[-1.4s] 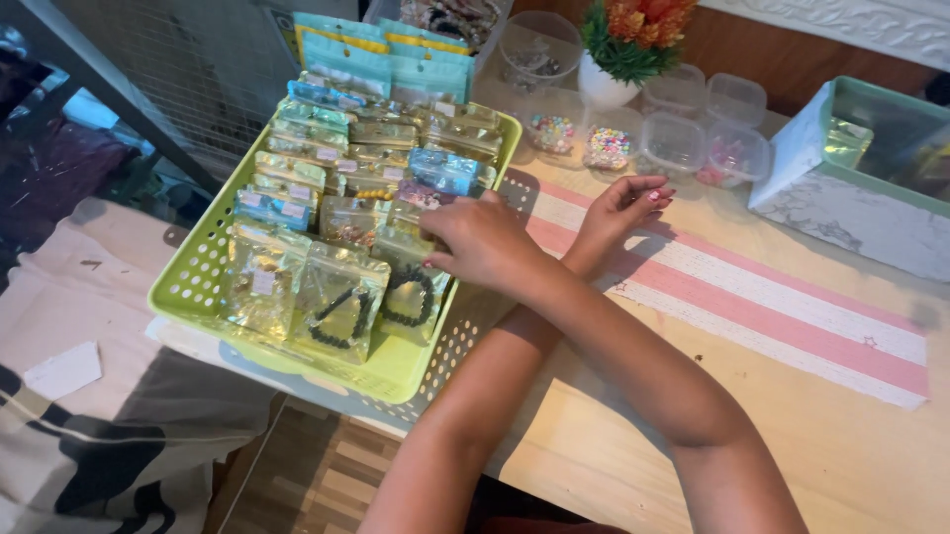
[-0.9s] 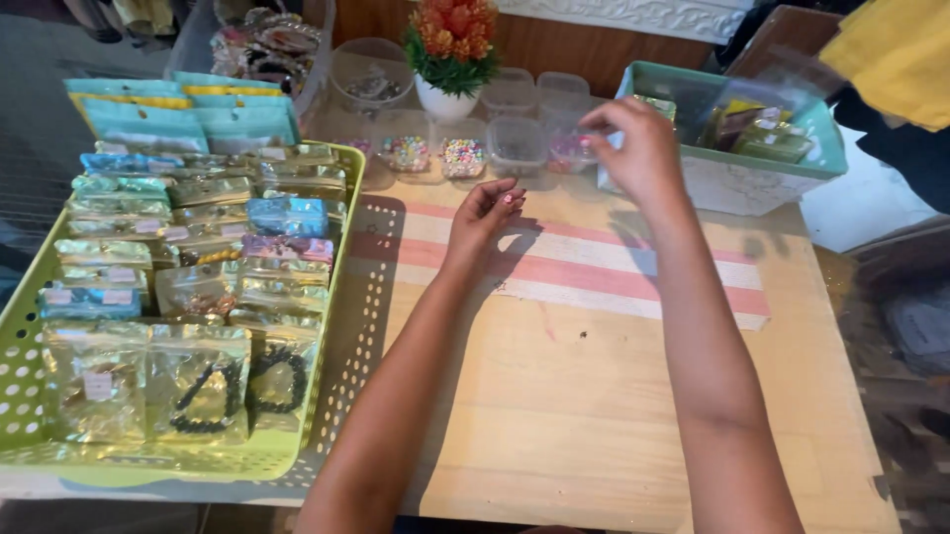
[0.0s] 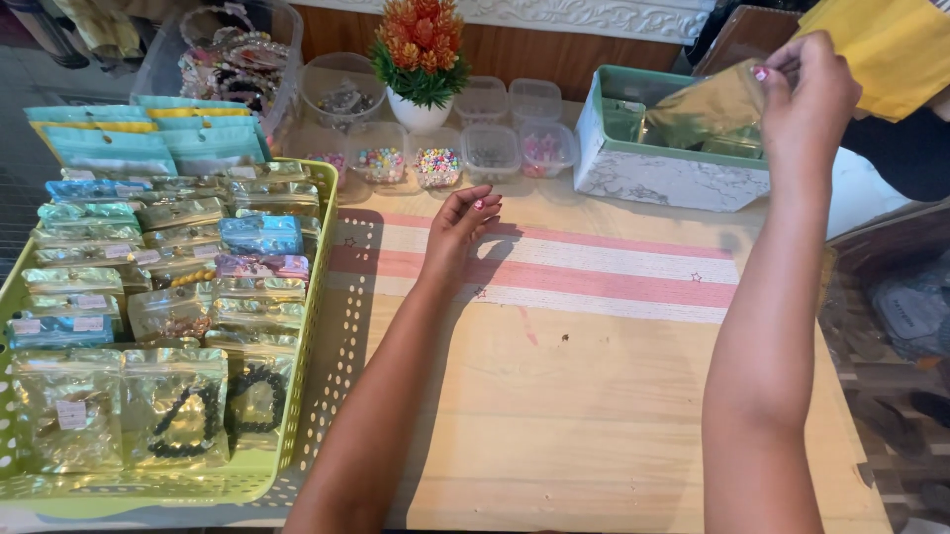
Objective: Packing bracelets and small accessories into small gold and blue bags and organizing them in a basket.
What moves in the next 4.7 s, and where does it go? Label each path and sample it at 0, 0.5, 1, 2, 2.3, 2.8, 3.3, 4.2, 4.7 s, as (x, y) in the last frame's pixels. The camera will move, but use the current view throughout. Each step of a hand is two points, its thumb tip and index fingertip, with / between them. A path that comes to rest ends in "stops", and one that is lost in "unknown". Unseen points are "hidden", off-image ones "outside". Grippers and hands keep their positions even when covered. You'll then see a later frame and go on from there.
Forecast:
small gold zip bag: (710, 110) (508, 273) (504, 279) (496, 271) (494, 271) (496, 249) (510, 267) (517, 238) (501, 247)
left hand: (481, 203)/(485, 189) (459, 199)/(540, 224) (472, 208)/(532, 224) (472, 210)/(530, 235) (477, 222)/(528, 238) (473, 201)/(523, 215) (490, 207)/(522, 207) (504, 215)/(519, 214) (473, 204)/(528, 207)
right hand: (765, 79)/(776, 79) (511, 228)/(508, 217) (514, 237)/(508, 225) (527, 247)/(517, 239) (520, 245)/(517, 241) (519, 223)/(507, 205) (325, 138)/(313, 122) (248, 76)/(222, 63) (436, 60)/(425, 54)

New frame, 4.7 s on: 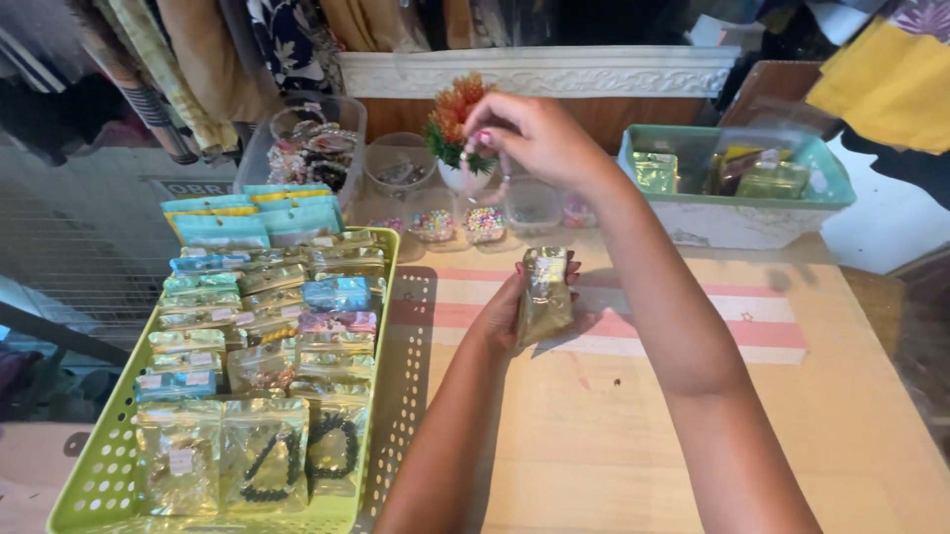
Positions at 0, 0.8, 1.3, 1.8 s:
pale pink bead bracelet: (484, 171) (555, 274) (550, 304) hidden
left hand: (517, 256)/(568, 257) (508, 266)/(576, 263) (506, 253)/(572, 258) (552, 268)/(560, 261)
right hand: (484, 137)/(474, 133) (563, 255)/(549, 242) (558, 291)/(545, 268) (560, 266)/(556, 240)

